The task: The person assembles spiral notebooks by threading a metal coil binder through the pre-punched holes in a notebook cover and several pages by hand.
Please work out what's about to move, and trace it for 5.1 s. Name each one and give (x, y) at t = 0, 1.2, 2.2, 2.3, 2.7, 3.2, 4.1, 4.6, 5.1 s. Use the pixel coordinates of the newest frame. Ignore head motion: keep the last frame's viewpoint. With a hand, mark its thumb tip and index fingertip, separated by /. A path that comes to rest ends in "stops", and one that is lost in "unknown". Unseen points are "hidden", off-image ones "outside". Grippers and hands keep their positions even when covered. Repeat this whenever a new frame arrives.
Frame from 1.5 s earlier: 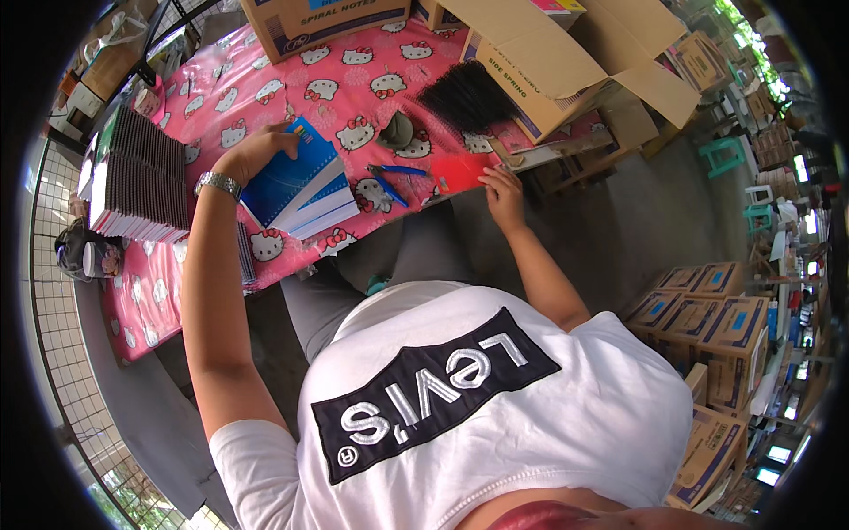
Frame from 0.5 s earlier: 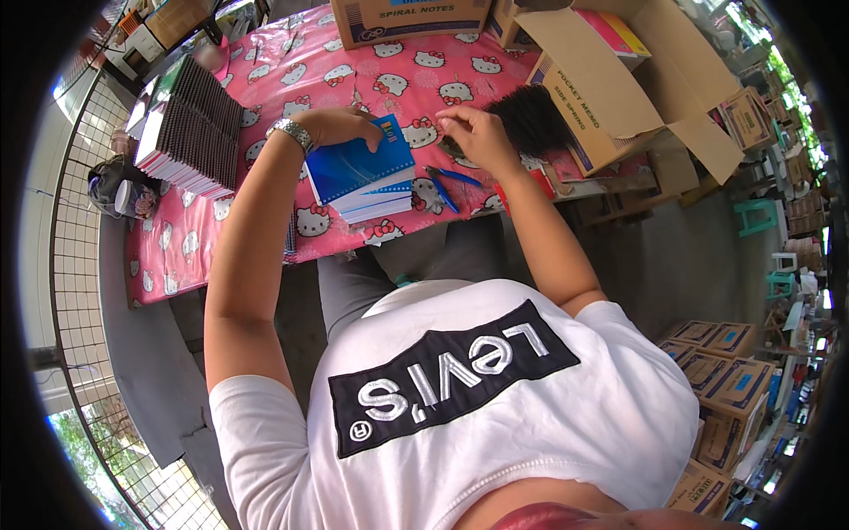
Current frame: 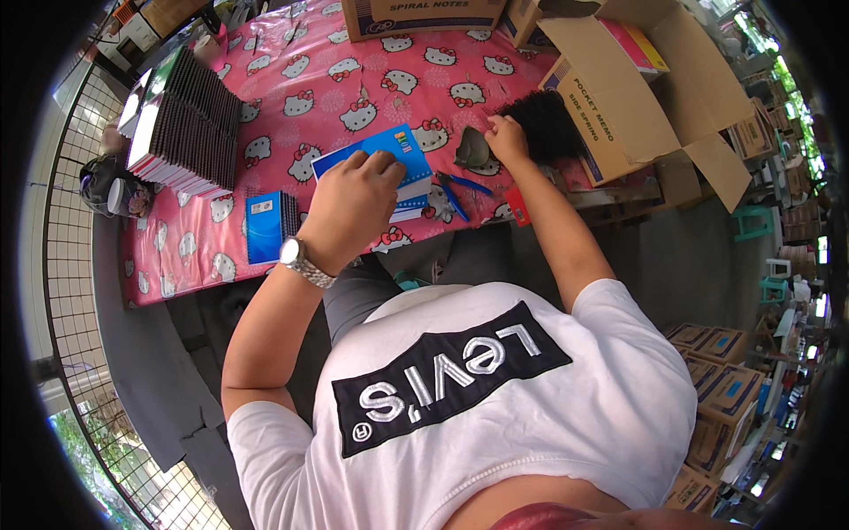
red card: (517, 208) (517, 208) (517, 208) (517, 208) (517, 208) (517, 208) (517, 208) (562, 185) (574, 177)
gray-green rubber pad: (472, 148) (472, 148) (472, 148) (475, 147) (449, 117) (430, 126) (451, 132) stops
blue notebook: (374, 162) (367, 156) (361, 168) (369, 161) (365, 160) (374, 173) (372, 146) stops
black spiral coil: (488, 125) (423, 131) (422, 151) (427, 150) (407, 152) (400, 156) (370, 125) (374, 111) (370, 117)
left hand: (389, 200)/(399, 169) (384, 142)/(386, 123) (411, 161)/(412, 139) (415, 157)/(415, 140) (394, 166)/(377, 145) (404, 174)/(380, 146) (324, 153)/(321, 140) (321, 143)/(313, 133) (322, 149)/(313, 137)
right hand: (489, 129)/(488, 118) (440, 131)/(421, 114) (444, 120)/(427, 109) (465, 133)/(456, 116) (470, 125)/(429, 110) (446, 148)/(413, 126) (444, 145)/(463, 120) (545, 211)/(551, 191) (508, 182)/(525, 159)

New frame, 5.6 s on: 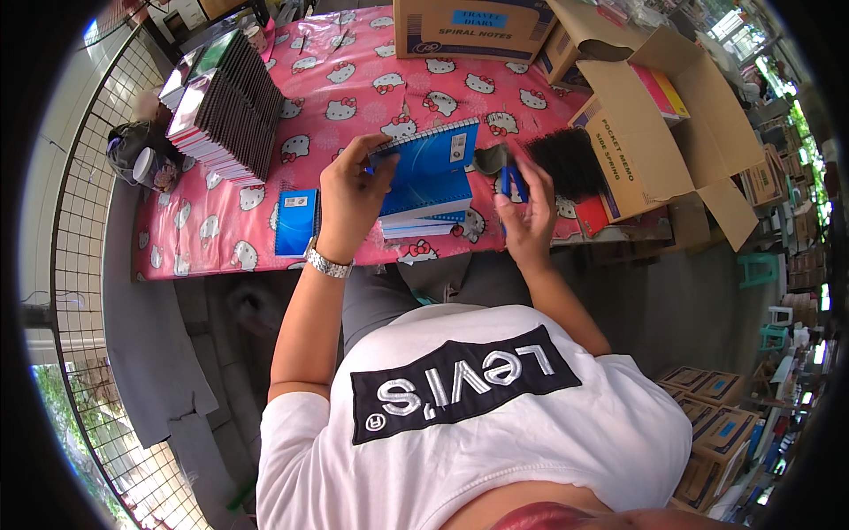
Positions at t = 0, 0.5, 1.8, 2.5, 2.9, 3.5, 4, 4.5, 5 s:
blue-handled pliers: (511, 180) (413, 191) (484, 214) stops
blue notebook: (427, 152) (431, 155) (300, 223) stops
blue notebook: (427, 193) (427, 193) (427, 193) (427, 193) (427, 193) (419, 175) (425, 175) (418, 170) (415, 170)
black spiral coil: (427, 131) (432, 135) (318, 224) (322, 225) (323, 223) stops
black spiral coil: hidden hidden hidden hidden (546, 173) (497, 190) (492, 167) (487, 155) (470, 158)
left hand: (391, 156)/(388, 142) (388, 165)/(385, 143) (290, 206)/(293, 207) (303, 241)/(289, 214) (299, 230)/(287, 207) (434, 207)/(435, 186) (433, 199)/(437, 180) (437, 162)/(438, 149) (453, 165)/(446, 155)
right hand: (487, 202)/(508, 164) (425, 220)/(428, 165) (452, 92)/(453, 88) (501, 92)/(496, 89) (552, 160)/(570, 114) (486, 193)/(481, 178) (497, 176)/(493, 160) (492, 162)/(481, 141) (487, 174)/(472, 154)

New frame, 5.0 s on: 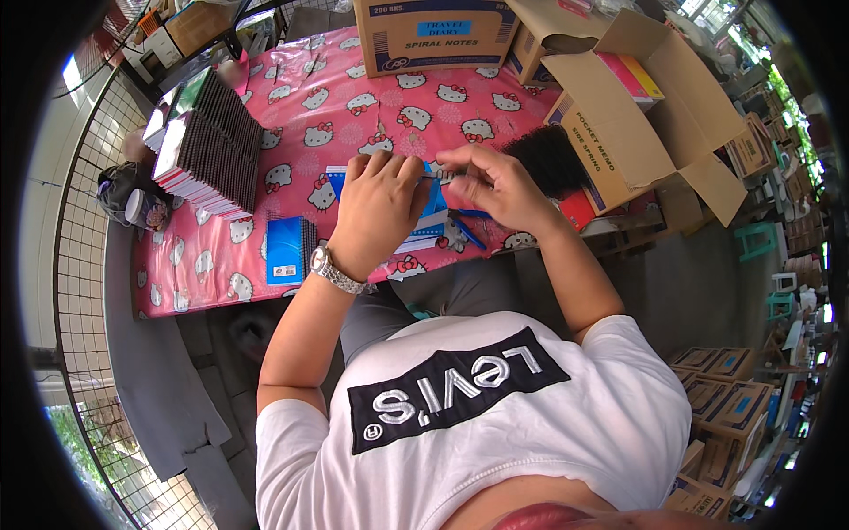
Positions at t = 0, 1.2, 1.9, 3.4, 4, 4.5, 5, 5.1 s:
blue-handled pliers: (466, 225) (466, 225) (466, 225) (399, 205) (448, 183) (462, 232) stops
blue notebook: (387, 189) (388, 196) (402, 193) (386, 166) (307, 174) (286, 249) stops
blue notebook: hidden hidden hidden (375, 213) (375, 213) (375, 213) (389, 203) (396, 199)
black spiral coil: (439, 171) (413, 183) (426, 184) (383, 142) (287, 159) (308, 246) (301, 248) (301, 248)
left hand: (424, 180)/(416, 171) (414, 193)/(398, 176) (420, 200)/(407, 173) (353, 174)/(350, 162) (280, 203)/(278, 194) (274, 270)/(261, 265) (419, 224)/(416, 199) (417, 223)/(417, 203)
right hand: (458, 184)/(441, 167) (451, 166)/(457, 161) (470, 176)/(435, 166) (417, 232)/(417, 182) (439, 203)/(444, 164) (503, 178)/(513, 169) (523, 153)/(520, 143) (524, 160)/(519, 150)

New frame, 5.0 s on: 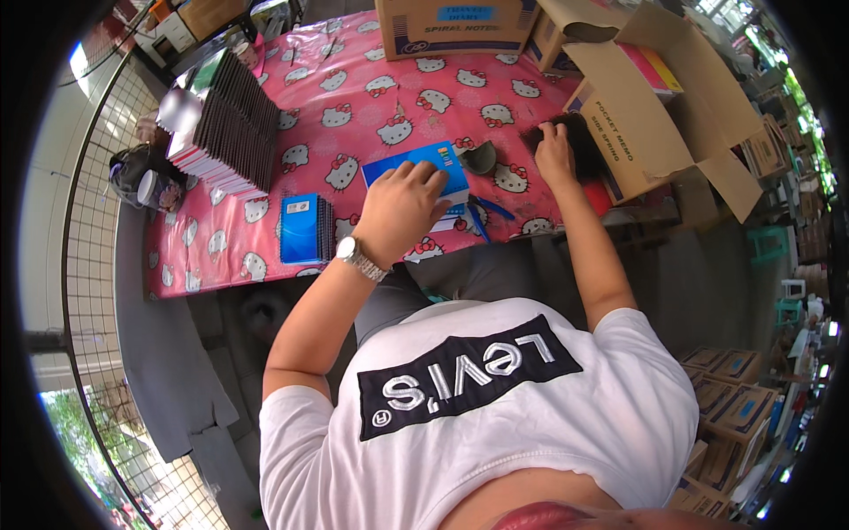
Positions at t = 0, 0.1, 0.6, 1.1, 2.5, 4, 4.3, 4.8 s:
gray-green rubber pad: (479, 159) (479, 159) (479, 159) (479, 159) hidden (470, 138) (473, 120) (483, 157)
blue notebook: (415, 178) (421, 175) (428, 170) (420, 165) (422, 162) (428, 172) (431, 174) (417, 145)
black spiral coil: hidden (550, 139) (525, 168) (478, 186) (473, 149) (454, 153) (440, 151) (420, 123)
left hand: (441, 204)/(438, 179) (438, 203)/(438, 184) (435, 192)/(437, 179) (437, 183)/(435, 175) (460, 161)/(461, 147) (445, 168)/(432, 142) (419, 157)/(409, 134) (399, 145)/(393, 134)
right hand: (544, 141)/(542, 130) (545, 148)/(540, 137) (524, 175)/(511, 160) (483, 202)/(470, 179) (493, 165)/(479, 133) (490, 154)/(454, 128) (475, 136)/(443, 124) (468, 191)/(485, 164)

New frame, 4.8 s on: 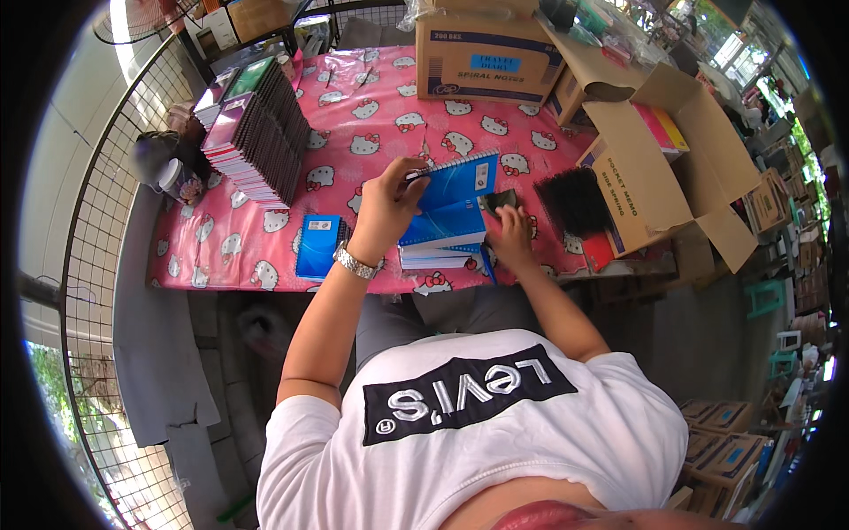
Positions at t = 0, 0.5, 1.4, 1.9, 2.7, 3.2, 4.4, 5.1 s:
blue-handled pliers: (488, 260) (493, 218) (517, 206) (504, 255) stops
blue notebook: (454, 183) (456, 188) (340, 182) (322, 244) stops
blue notebook: (444, 223) (444, 223) (444, 223) (444, 223) (445, 212) (448, 205) (442, 198) (441, 201)
black spiral coil: (455, 163) (457, 165) (343, 177) (343, 244) stops
black spiral coil: hidden hidden hidden hidden (524, 182) (494, 232) (485, 193) (482, 192)
left hand: (429, 181)/(425, 169) (432, 181)/(422, 166) (321, 190)/(322, 178) (324, 241)/(319, 211) (455, 245)/(461, 222) (452, 224)/(457, 214) (480, 201)/(465, 187) (467, 203)/(469, 188)
right hand: (481, 233)/(499, 209) (494, 235)/(506, 201) (503, 221)/(510, 197) (545, 205)/(552, 199) (531, 182)/(523, 179) (489, 240)/(488, 222) (500, 199)/(487, 186) (489, 195)/(486, 175)

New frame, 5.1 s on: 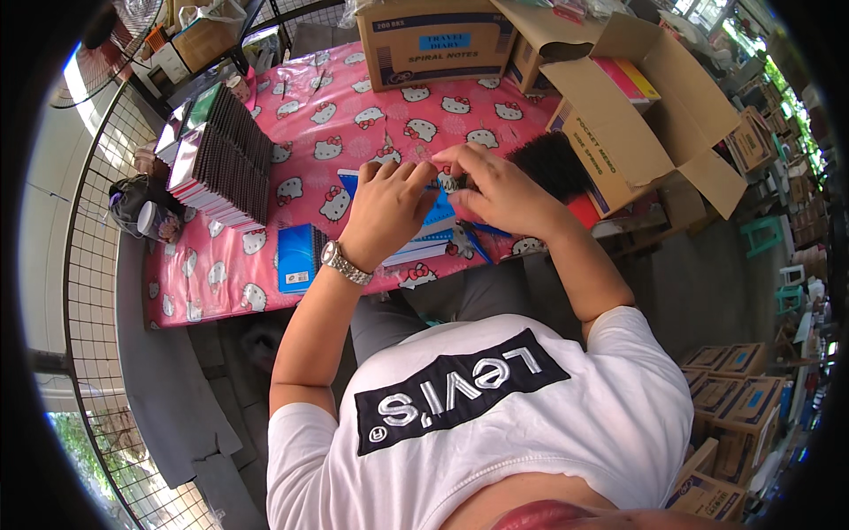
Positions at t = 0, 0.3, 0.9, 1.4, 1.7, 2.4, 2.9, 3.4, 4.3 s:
blue-handled pliers: (476, 236) (476, 236) (476, 236) (476, 236) (476, 236) (476, 200) (411, 204) (432, 204) (481, 232)
gray-green rubber pad: hidden (469, 183) (453, 167) (461, 157) (422, 163) (474, 181) stops
blue notebook: (397, 196) (415, 197) (419, 201) (421, 204) (416, 204) (413, 177) (420, 172) (381, 162) (296, 255)
black spiral coil: (443, 176) (438, 181) (443, 183) (431, 182) (420, 177) (411, 152) (422, 150) (376, 150) hidden
left hand: (430, 191)/(429, 175) (430, 188)/(425, 169) (434, 199)/(421, 177) (416, 191)/(403, 167) (398, 186)/(387, 168) (384, 177)/(378, 170) (389, 189)/(385, 174) (345, 194)/(338, 180) (373, 228)/(367, 208)
right hand: (450, 178)/(444, 158) (461, 183)/(475, 170) (471, 170)/(451, 168) (459, 163)/(439, 160) (437, 165)/(432, 159) (469, 221)/(479, 192) (423, 229)/(425, 190) (433, 208)/(428, 186) (516, 165)/(514, 154)

